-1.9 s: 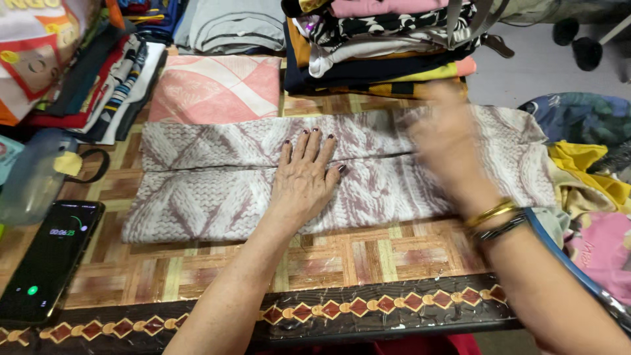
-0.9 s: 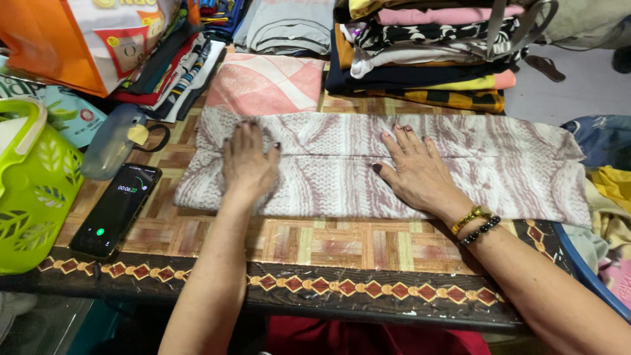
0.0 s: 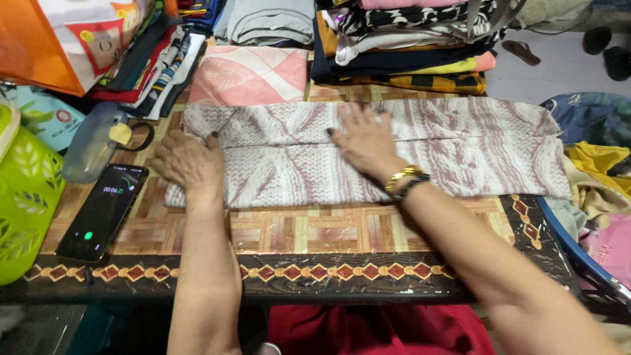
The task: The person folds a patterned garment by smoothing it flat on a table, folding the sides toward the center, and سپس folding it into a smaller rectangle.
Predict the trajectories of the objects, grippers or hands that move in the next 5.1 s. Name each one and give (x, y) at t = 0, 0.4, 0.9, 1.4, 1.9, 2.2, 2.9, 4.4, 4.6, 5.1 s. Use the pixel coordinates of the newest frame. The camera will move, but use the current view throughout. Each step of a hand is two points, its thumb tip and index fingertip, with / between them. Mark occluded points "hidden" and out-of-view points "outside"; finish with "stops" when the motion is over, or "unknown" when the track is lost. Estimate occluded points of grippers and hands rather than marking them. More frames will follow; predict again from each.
white and mauve knit-patterned cloth: (367, 151) (367, 151) (367, 153) (363, 154) (362, 155) (364, 153) (364, 153) (424, 142) (426, 142) (427, 151)
left hand: (211, 138)/(177, 137) (204, 140)/(179, 138) (190, 139)/(160, 139) (190, 142)/(178, 150) (194, 139)/(177, 154) (187, 137)/(174, 148) (184, 138)/(174, 137) (352, 62)/(352, 60) (395, 91)/(390, 90) (401, 115)/(402, 128)
right hand: (335, 128)/(341, 103) (294, 155)/(301, 123) (295, 154)/(303, 122) (393, 79)/(341, 95) (377, 79)/(335, 97) (298, 149)/(309, 117) (320, 147)/(334, 116) (315, 175)/(309, 153) (363, 174)/(352, 150) (418, 115)/(418, 129)

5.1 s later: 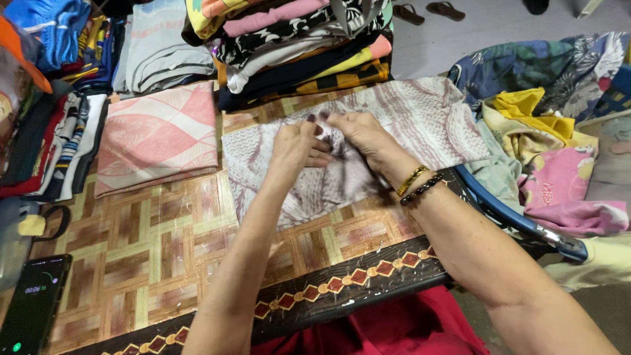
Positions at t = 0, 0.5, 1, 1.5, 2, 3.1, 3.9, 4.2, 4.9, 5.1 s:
white and mauve knit-patterned cloth: (350, 150) (348, 150) (349, 151) (349, 151) (349, 152) (285, 168) (275, 168) stops
left hand: (312, 122)/(320, 133) (288, 160)/(279, 138) (263, 152)/(250, 130) (291, 199)/(271, 167) (239, 172)/(215, 155) (262, 169)/(248, 142) (284, 163)/(267, 137) (286, 168)/(272, 141) (213, 150)/(223, 126) (227, 161)/(217, 138)
right hand: (330, 117)/(337, 129) (291, 145)/(287, 109) (291, 155)/(295, 122) (292, 155)/(298, 118) (286, 147)/(287, 98) (273, 169)/(275, 135) (344, 118)/(356, 90) (345, 118)/(357, 90) (256, 194)/(250, 153) (252, 195)/(247, 155)

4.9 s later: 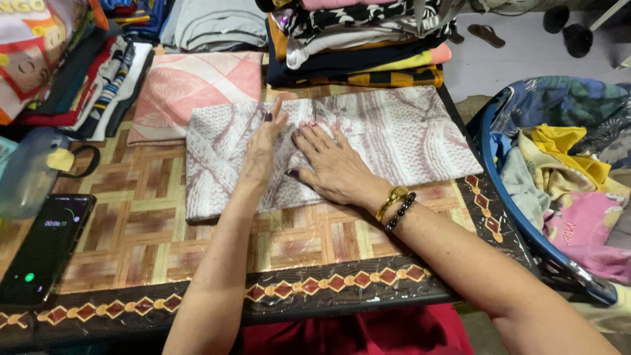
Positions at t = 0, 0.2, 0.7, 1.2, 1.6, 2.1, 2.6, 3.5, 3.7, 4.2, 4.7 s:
white and mauve knit-patterned cloth: (327, 150) (327, 150) (327, 150) (321, 149) (320, 149) (322, 148) (304, 151) stops
left hand: (264, 119)/(274, 98) (271, 134)/(264, 109) (230, 135)/(204, 118) (199, 148)/(179, 148) (197, 141)/(190, 148) (194, 140)/(188, 145) (167, 137)/(166, 140) (288, 150)/(273, 123) (287, 147)/(274, 123) (303, 141)/(293, 116) (304, 140)/(295, 115)
right hand: (297, 172)/(297, 130) (294, 173)/(294, 132) (293, 171)/(296, 132) (296, 173)/(298, 133) (294, 172)/(297, 134) (291, 172)/(291, 137) (275, 176)/(274, 141) (362, 109)/(376, 85) (381, 113)/(389, 89) (382, 114)/(391, 89) (383, 109)/(382, 78)

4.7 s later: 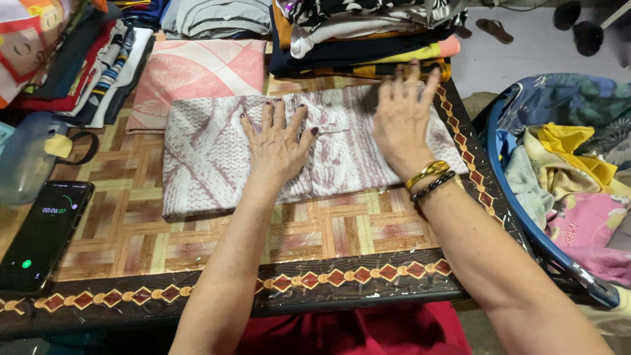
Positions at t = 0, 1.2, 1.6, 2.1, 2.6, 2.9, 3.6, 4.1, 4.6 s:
white and mauve knit-patterned cloth: (310, 147) (310, 147) (311, 145) (308, 144) (308, 141) (287, 146) (350, 137) (362, 144) (363, 138)
left hand: (311, 133)/(301, 107) (201, 126)/(165, 111) (181, 138)/(153, 140) (181, 136)/(165, 130) (181, 119)/(185, 105) (163, 100)/(168, 88) (357, 82)/(361, 62) (361, 105)/(360, 91) (371, 152)/(358, 122)
right hand: (392, 104)/(393, 72) (316, 143)/(322, 107) (280, 176)/(283, 134) (281, 175)/(287, 130) (296, 128)/(293, 107) (301, 124)/(290, 124) (334, 112)/(312, 128) (381, 104)/(376, 99) (423, 93)/(433, 87)

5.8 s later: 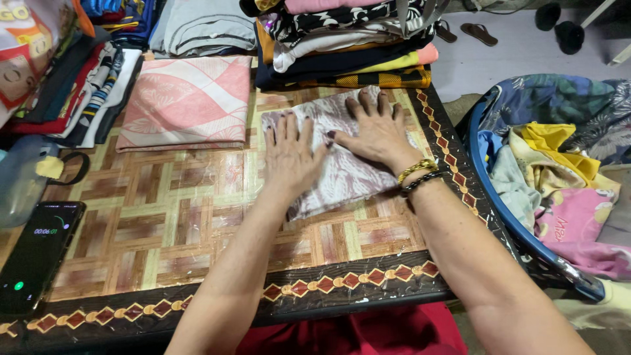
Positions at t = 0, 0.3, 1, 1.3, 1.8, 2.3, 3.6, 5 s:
white and mauve knit-patterned cloth: (337, 150) (337, 150) (338, 150) (331, 153) (323, 161) stops
left hand: (324, 143)/(306, 116) (347, 184)/(329, 144) (291, 153)/(274, 133) (282, 162)/(282, 133) (268, 167)/(266, 151) (303, 132)/(298, 113) (335, 174)/(315, 136) (256, 148)/(239, 135)
right hand: (334, 135)/(351, 98) (346, 139)/(354, 101) (387, 112)/(396, 103) (390, 109)/(391, 95) (287, 176)/(285, 144) (285, 175)/(291, 142) (337, 121)/(354, 82) (284, 168)/(292, 117)

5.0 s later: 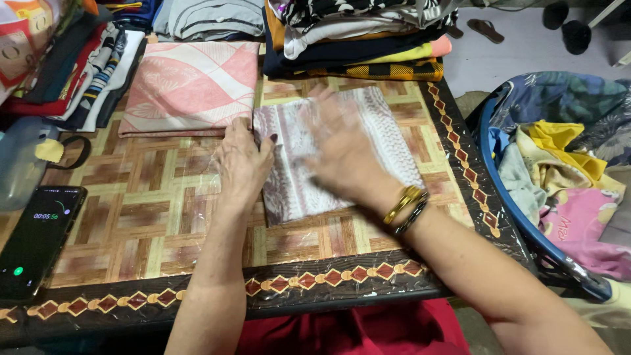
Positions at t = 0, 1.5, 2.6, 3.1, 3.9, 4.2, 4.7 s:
left hand: (266, 138)/(249, 124) (306, 130)/(302, 107) (319, 150)/(306, 123) (352, 164)/(336, 131) (255, 131)/(259, 122) (268, 134)/(263, 121) (265, 153)/(269, 122)
right hand: (296, 158)/(306, 106) (335, 122)/(338, 93) (343, 129)/(354, 104) (352, 121)/(356, 96) (289, 185)/(295, 140) (294, 179)/(293, 140) (370, 113)/(383, 89)

